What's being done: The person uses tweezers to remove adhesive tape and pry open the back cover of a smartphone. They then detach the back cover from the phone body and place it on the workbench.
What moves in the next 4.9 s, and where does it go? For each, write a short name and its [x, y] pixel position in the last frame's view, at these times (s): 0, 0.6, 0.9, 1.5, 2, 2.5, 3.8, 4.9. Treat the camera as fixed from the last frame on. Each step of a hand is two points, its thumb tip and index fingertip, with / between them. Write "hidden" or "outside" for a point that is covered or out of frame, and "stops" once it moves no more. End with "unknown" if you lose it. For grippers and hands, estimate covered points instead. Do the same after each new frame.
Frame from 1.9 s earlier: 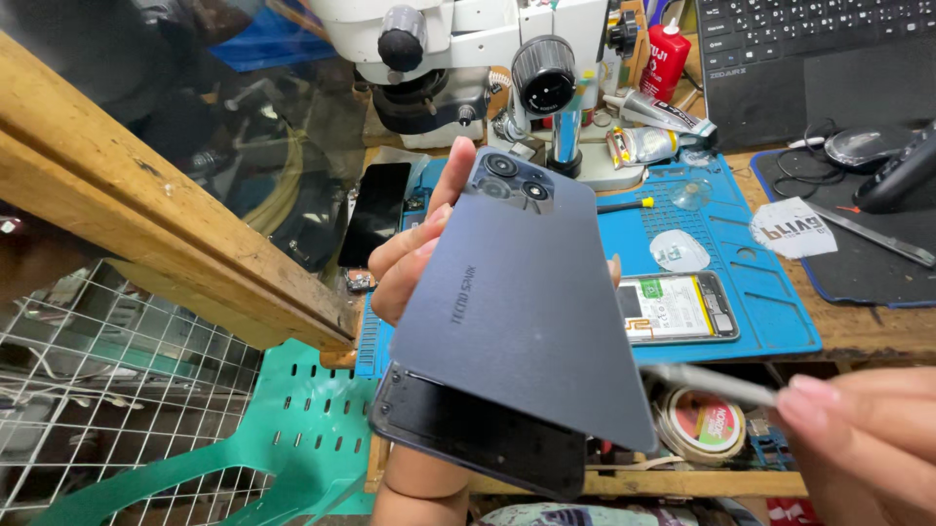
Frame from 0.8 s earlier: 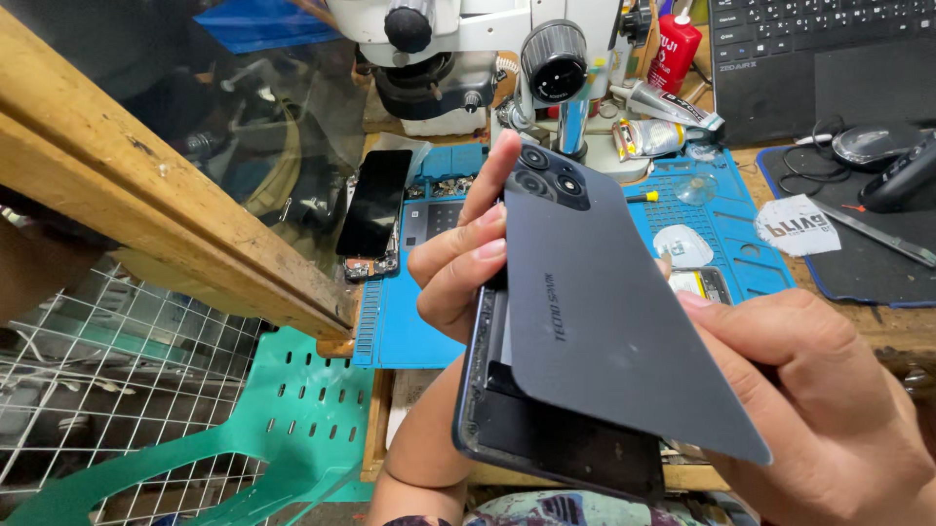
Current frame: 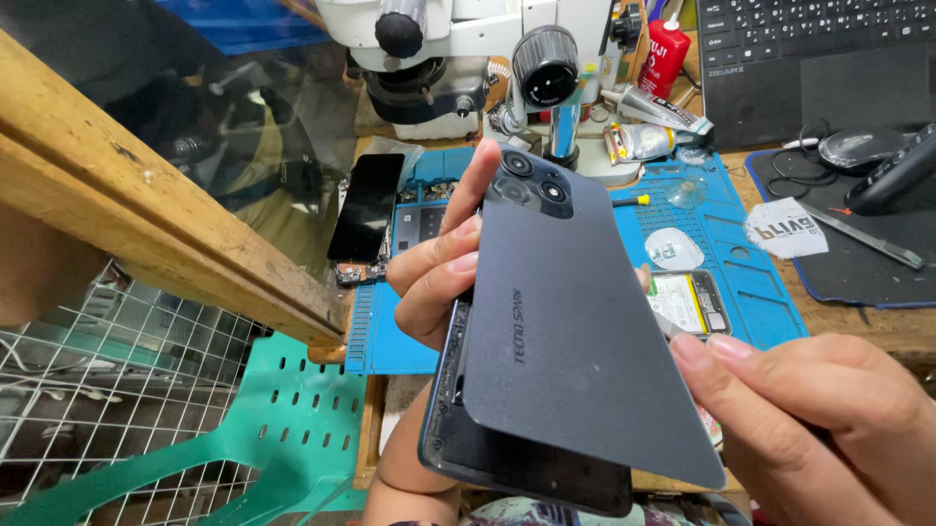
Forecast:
dark blue smartphone body: [524, 354] [529, 345] [553, 326] [563, 312] [555, 299] [550, 292] [555, 273] [555, 276]
gray phone back cover: [573, 310] [578, 299] [600, 284] [609, 263] [590, 252] [586, 249] [595, 239] [593, 243]
left hand: [623, 254]/[481, 251] [635, 243]/[478, 238] [626, 232]/[496, 233] [614, 220]/[497, 223] [607, 212]/[490, 219] [567, 207]/[499, 212] [580, 202]/[511, 203] [591, 215]/[512, 204]
right hand: [711, 413]/[686, 340] [723, 384]/[700, 336] [715, 372]/[698, 315] [688, 336]/[692, 308] [684, 352]/[665, 297] [677, 331]/[678, 273] [680, 310]/[653, 271] [678, 304]/[673, 243]

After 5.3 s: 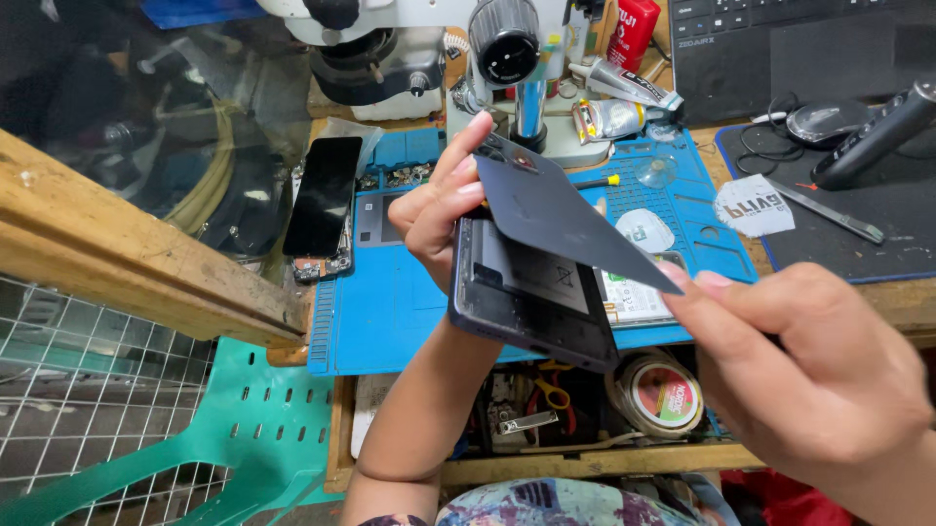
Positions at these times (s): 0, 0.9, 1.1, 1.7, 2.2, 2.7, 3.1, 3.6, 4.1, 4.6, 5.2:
dark blue smartphone body: [521, 266] [540, 268] [533, 270] [535, 262] [554, 273] [535, 317] [534, 316] [533, 305] [536, 302] [545, 305] [545, 312]
gray phone back cover: [556, 219] [575, 225] [566, 226] [569, 225] [594, 270] [565, 322] [567, 318] [567, 311] [567, 311] [577, 311] [579, 316]
curved metal tweezers: hidden hidden hidden hidden [737, 177] [576, 231] [565, 226] [670, 223] [637, 242] [639, 265] [636, 267]
left hand: [539, 189]/[469, 184] [542, 189]/[486, 195] [534, 193]/[479, 194] [558, 200]/[493, 196] [577, 265]/[570, 267] [540, 317]/[555, 340] [545, 322]/[549, 335] [556, 300]/[552, 306] [564, 306]/[556, 299] [563, 302]/[563, 307] [557, 310]/[563, 322]
right hand: [711, 320]/[681, 284] [657, 326]/[632, 255] [646, 287]/[627, 259] [750, 339]/[687, 269] [703, 239]/[659, 214] [551, 296]/[529, 223] [547, 285]/[526, 225] [713, 233]/[640, 217] [675, 247]/[616, 223] [700, 304]/[630, 258] [657, 285]/[624, 242]

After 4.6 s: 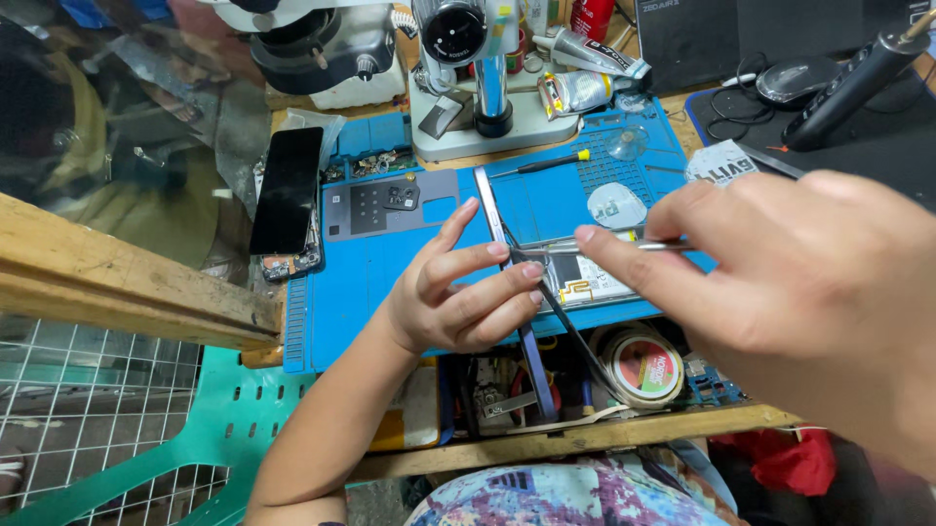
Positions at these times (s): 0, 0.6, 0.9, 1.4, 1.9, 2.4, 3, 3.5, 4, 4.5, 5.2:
dark blue smartphone body: [516, 292] [517, 300] [509, 302] [507, 303] [493, 296] [507, 322] [493, 360] [496, 373] [504, 384] [513, 388] [520, 385]
gray phone back cover: [550, 297] [552, 301] [547, 303] [547, 299] [534, 299] [532, 323] [527, 363] [535, 378] [542, 385] [544, 388] [550, 385]
curved metal tweezers: [603, 245] [594, 248] [588, 250] [574, 257] [531, 263] [595, 204] [516, 238] [517, 247] [526, 254] stops
left hand: [537, 288]/[534, 294] [531, 297]/[534, 309] [527, 296]/[528, 302] [523, 294]/[519, 298] [504, 287]/[515, 299] [510, 310]/[527, 337] [495, 339]/[510, 379] [489, 327]/[519, 393] [491, 336]/[523, 406] [497, 341]/[533, 412] [518, 379]/[538, 409]
right hand: [668, 281]/[591, 238] [617, 266]/[580, 222] [605, 260]/[569, 222] [601, 283]/[550, 242] [582, 308]/[541, 260] [566, 268]/[560, 239] [504, 319]/[479, 266] [503, 331]/[471, 270] [515, 347]/[483, 272] [529, 342]/[497, 276] [526, 306]/[488, 276]

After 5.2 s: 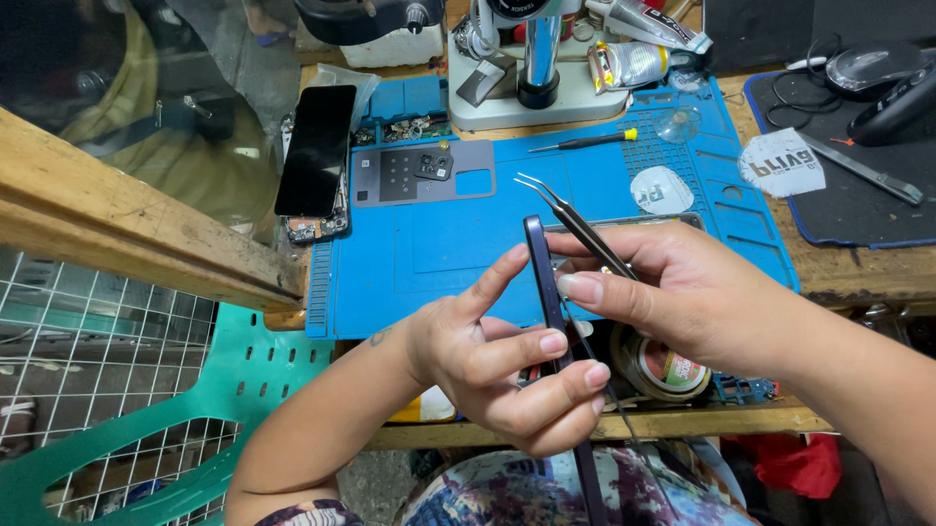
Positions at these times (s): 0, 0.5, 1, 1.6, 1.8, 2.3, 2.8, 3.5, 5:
dark blue smartphone body: [565, 365] [559, 350] [539, 334] [467, 273] [464, 284] [475, 298] stops
gray phone back cover: [597, 368] [590, 358] [580, 345] [503, 280] [497, 292] [508, 315] [507, 318] [501, 319] [500, 321]
curved metal tweezers: [582, 231] [576, 230] [563, 224] [591, 152] [556, 170] [564, 207] [562, 199] [541, 202] [525, 211]
left hand: [563, 359]/[586, 391] [562, 349]/[578, 376] [548, 324]/[554, 343] [492, 275]/[482, 240] [483, 288]/[480, 253] [470, 316]/[493, 273] [464, 314]/[490, 270] [462, 320]/[492, 281] [470, 310]/[494, 286]
right hand: [578, 286]/[534, 252] [569, 293]/[533, 258] [553, 279]/[529, 269] [603, 175]/[584, 142] [587, 190]/[560, 159] [594, 214]/[529, 209] [569, 207]/[527, 210] [563, 212]/[524, 206] [577, 222]/[521, 207]

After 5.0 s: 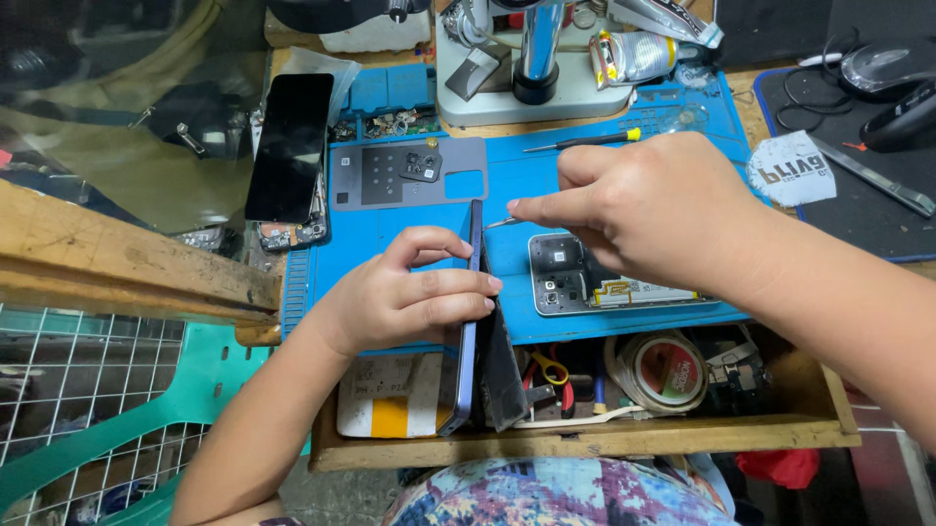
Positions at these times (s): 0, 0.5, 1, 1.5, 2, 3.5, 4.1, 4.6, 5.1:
dark blue smartphone body: [467, 314] [480, 312] [483, 320] [443, 250] [451, 240] [431, 198] [428, 172] [402, 160] [408, 164]
gray phone back cover: [497, 336] [518, 327] [526, 331] [483, 232] [488, 218] [489, 174] [469, 152] [436, 140] [443, 145]
curved metal tweezers: [526, 218] [532, 226] [581, 222] [549, 189] [583, 190] stops
left hand: [466, 321]/[491, 300] [467, 328]/[501, 289] [476, 315]/[510, 306] [481, 277]/[447, 176] [490, 270]/[449, 172] [482, 255]/[442, 158] [480, 235]/[435, 137] [462, 216]/[415, 130] [467, 221]/[414, 128]
right hand: [582, 232]/[522, 214] [543, 230]/[563, 225] [595, 220]/[601, 218] [570, 199]/[552, 186] [546, 243]/[489, 147] [500, 245]/[456, 221] [474, 231]/[457, 223] [470, 251]/[455, 223] [478, 242]/[476, 225]

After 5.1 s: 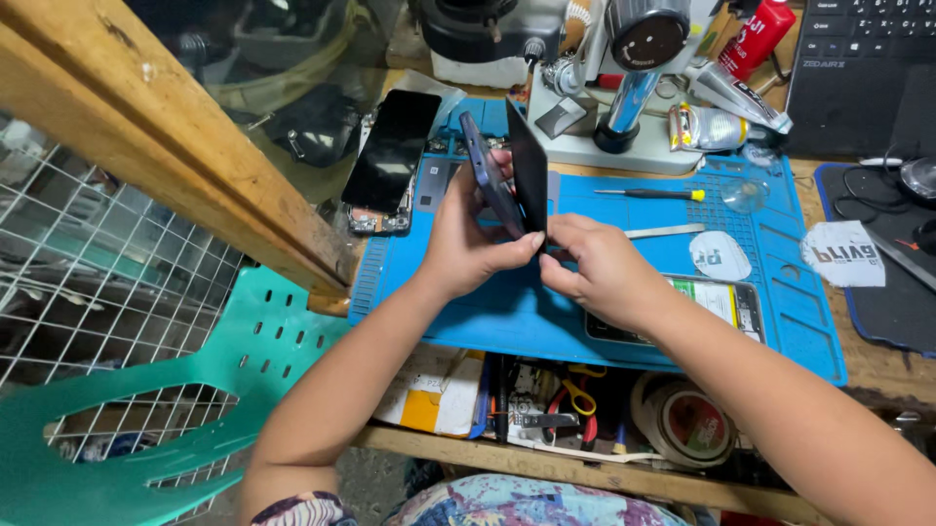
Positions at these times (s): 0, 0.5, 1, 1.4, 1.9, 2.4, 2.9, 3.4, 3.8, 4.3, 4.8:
left hand: [538, 243]/[503, 154] [541, 236]/[504, 155] [555, 252]/[508, 158] [557, 241]/[511, 162] [562, 248]/[514, 165] [561, 249]/[522, 158] [548, 244]/[516, 156] [547, 238]/[516, 156] [548, 238]/[510, 159] stops

